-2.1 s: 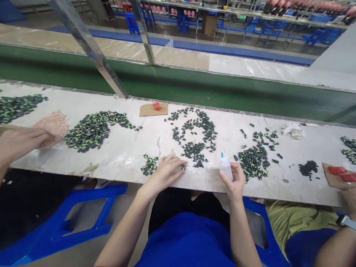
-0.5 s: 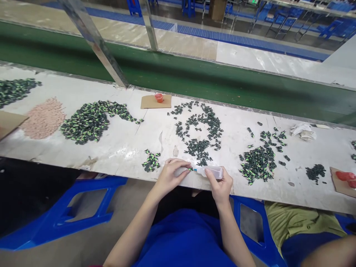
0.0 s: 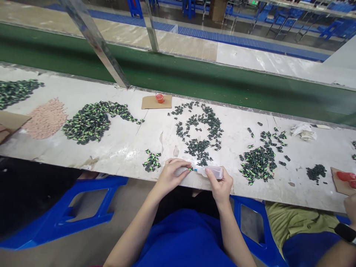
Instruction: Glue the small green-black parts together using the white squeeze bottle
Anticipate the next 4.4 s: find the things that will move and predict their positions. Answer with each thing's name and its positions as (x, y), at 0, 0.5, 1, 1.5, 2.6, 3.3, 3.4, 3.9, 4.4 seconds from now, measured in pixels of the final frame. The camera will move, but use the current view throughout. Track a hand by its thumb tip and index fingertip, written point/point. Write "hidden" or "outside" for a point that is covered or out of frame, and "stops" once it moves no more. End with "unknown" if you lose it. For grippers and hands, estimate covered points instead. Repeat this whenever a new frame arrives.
white squeeze bottle with blue tip: (212, 172) (214, 173) (216, 172) (236, 153) (233, 154) stops
small green-black part: (191, 169) (191, 169) (192, 168) (193, 170) (198, 165) (199, 169) (199, 169) (204, 171) hidden
small black part: hidden hidden hidden hidden (200, 164) (201, 169) (201, 169) (205, 171) hidden
left hand: (189, 170)/(192, 166) (189, 170)/(191, 167) (190, 170)/(192, 167) (191, 171)/(193, 168) (195, 165)/(199, 164) (193, 166)/(200, 169) (193, 167)/(201, 170) (198, 170)/(207, 171) (161, 151)/(164, 152)
right hand: (207, 169)/(211, 176) (209, 169)/(212, 177) (213, 168)/(216, 176) (227, 154)/(240, 153) (201, 167)/(200, 164) (201, 172)/(201, 173) (202, 173)/(202, 173) (205, 174)/(206, 172) (235, 159)/(244, 152)

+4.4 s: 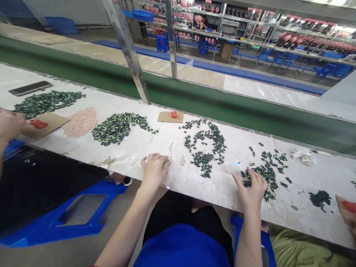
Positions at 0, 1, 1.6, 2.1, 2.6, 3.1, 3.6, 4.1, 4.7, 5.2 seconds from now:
white squeeze bottle with blue tip: (234, 168) (220, 179) (217, 177) (217, 178) (217, 178) (239, 171) stops
small green-black part: hidden (196, 177) (196, 176) (197, 176) (196, 176) (196, 177) (197, 177) (195, 175) (200, 177) (203, 180)
left hand: (168, 160)/(170, 161) (195, 178)/(196, 173) (195, 178)/(196, 174) (195, 177)/(196, 174) (196, 177)/(196, 174) (195, 178)/(196, 175) (194, 177)/(198, 176) (191, 175)/(195, 174) (196, 178)/(202, 175) (198, 179)/(205, 180)
right hand: (235, 174)/(244, 169) (217, 175)/(216, 181) (213, 175)/(212, 179) (214, 174)/(212, 179) (213, 175)/(212, 181) (233, 175)/(242, 177) (232, 179)/(244, 179) (211, 176)/(206, 175) (204, 178)/(202, 177) (205, 181)/(204, 182)

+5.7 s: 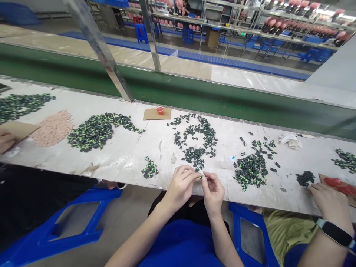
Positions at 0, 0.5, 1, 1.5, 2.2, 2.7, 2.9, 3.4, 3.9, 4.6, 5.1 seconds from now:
white squeeze bottle with blue tip: (229, 162) (229, 162) (229, 162) (228, 167) (208, 173) (206, 172) (205, 172) (207, 173) (207, 174) (229, 166) (225, 166)
left hand: (197, 177)/(204, 176) (199, 179)/(204, 174) (149, 157)/(146, 157) (172, 160)/(176, 161) (186, 175)/(188, 173) (187, 174)/(187, 173) (187, 174)/(187, 173) (187, 174)/(187, 173) (186, 174)/(187, 173) (186, 175)/(188, 175) (184, 173)/(186, 172)
right hand: (203, 177)/(202, 174) (206, 180)/(207, 173) (229, 166)/(241, 160) (227, 167)/(225, 164) (207, 170)/(206, 176) (204, 169)/(202, 174) (204, 169)/(203, 174) (205, 169)/(204, 174) (205, 169)/(204, 177) (219, 166)/(236, 170) (202, 169)/(202, 169)

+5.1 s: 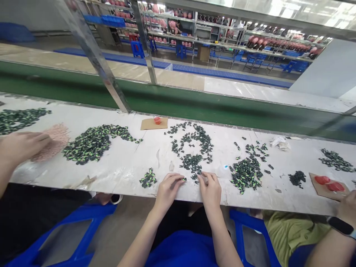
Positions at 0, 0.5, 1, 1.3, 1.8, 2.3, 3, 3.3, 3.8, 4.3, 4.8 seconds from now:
white squeeze bottle with blue tip: (221, 171) (221, 171) (221, 171) (221, 171) (221, 171) (221, 171) (212, 175) (208, 176) (204, 178) stops
small green-black part: (185, 179) (189, 176) (191, 178) (195, 181) (210, 185) hidden hidden hidden hidden hidden hidden
small black part: (199, 175) (193, 177) (192, 178) (196, 181) (211, 186) hidden hidden hidden hidden hidden hidden
left hand: (181, 180)/(184, 179) (185, 176)/(189, 174) (186, 177)/(193, 177) (190, 179)/(196, 181) (196, 184)/(201, 177) (152, 169)/(150, 170) (183, 178)/(185, 176) (182, 178)/(184, 173) (182, 178)/(182, 171) (182, 178)/(183, 176) (182, 177)/(183, 176)
right hand: (200, 175)/(199, 175) (195, 178)/(194, 177) (192, 180)/(193, 178) (195, 182)/(199, 177) (213, 187)/(214, 186) (219, 172)/(229, 165) (207, 178)/(209, 181) (204, 177)/(205, 176) (200, 176)/(201, 183) stops

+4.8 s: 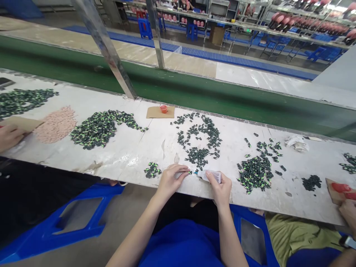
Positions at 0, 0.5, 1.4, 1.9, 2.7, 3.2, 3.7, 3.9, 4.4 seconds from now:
white squeeze bottle with blue tip: (211, 176) (211, 176) (226, 167) (226, 167) (226, 167) (226, 167) (226, 167) (226, 167) (226, 171)
small green-black part: (190, 172) (190, 172) (190, 173) (192, 174) (197, 180) (200, 182) (209, 185) hidden hidden
small black part: hidden hidden hidden (196, 174) (198, 180) (201, 182) (210, 185) hidden hidden
left hand: (188, 171)/(189, 170) (188, 171)/(189, 171) (189, 173)/(191, 172) (188, 173)/(191, 172) (192, 174)/(197, 178) (195, 177)/(201, 181) (200, 183)/(205, 180) (168, 163)/(170, 158) (173, 168)/(167, 154)
right hand: (208, 171)/(209, 180) (209, 172)/(210, 180) (214, 182)/(216, 178) (199, 177)/(195, 175) (197, 180)/(196, 182) (201, 183)/(198, 184) (213, 188)/(212, 192) (241, 182)/(241, 180) (222, 174)/(229, 164)

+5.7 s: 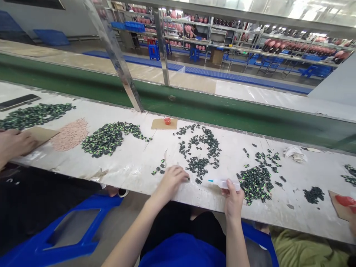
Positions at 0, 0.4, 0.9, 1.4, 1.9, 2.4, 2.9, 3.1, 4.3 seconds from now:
white squeeze bottle with blue tip: (227, 185) (215, 186) (213, 185) (212, 186) (212, 186) (216, 186) (228, 176) stops
small green-black part: (188, 179) (193, 185) (193, 185) (193, 185) (193, 185) (193, 185) (192, 185) (192, 185) (190, 179)
left hand: (181, 175)/(186, 177) (190, 184)/(193, 180) (191, 184)/(193, 182) (191, 184)/(193, 182) (191, 184)/(193, 183) (191, 184)/(193, 183) (192, 187)/(194, 183) (191, 186)/(194, 185) (186, 180)/(192, 179)
right hand: (227, 179)/(225, 185) (215, 181)/(214, 189) (211, 181)/(210, 189) (210, 181)/(211, 190) (210, 181)/(212, 193) (216, 181)/(216, 190) (221, 176)/(237, 174) (221, 182)/(222, 180) (199, 178)/(195, 177)

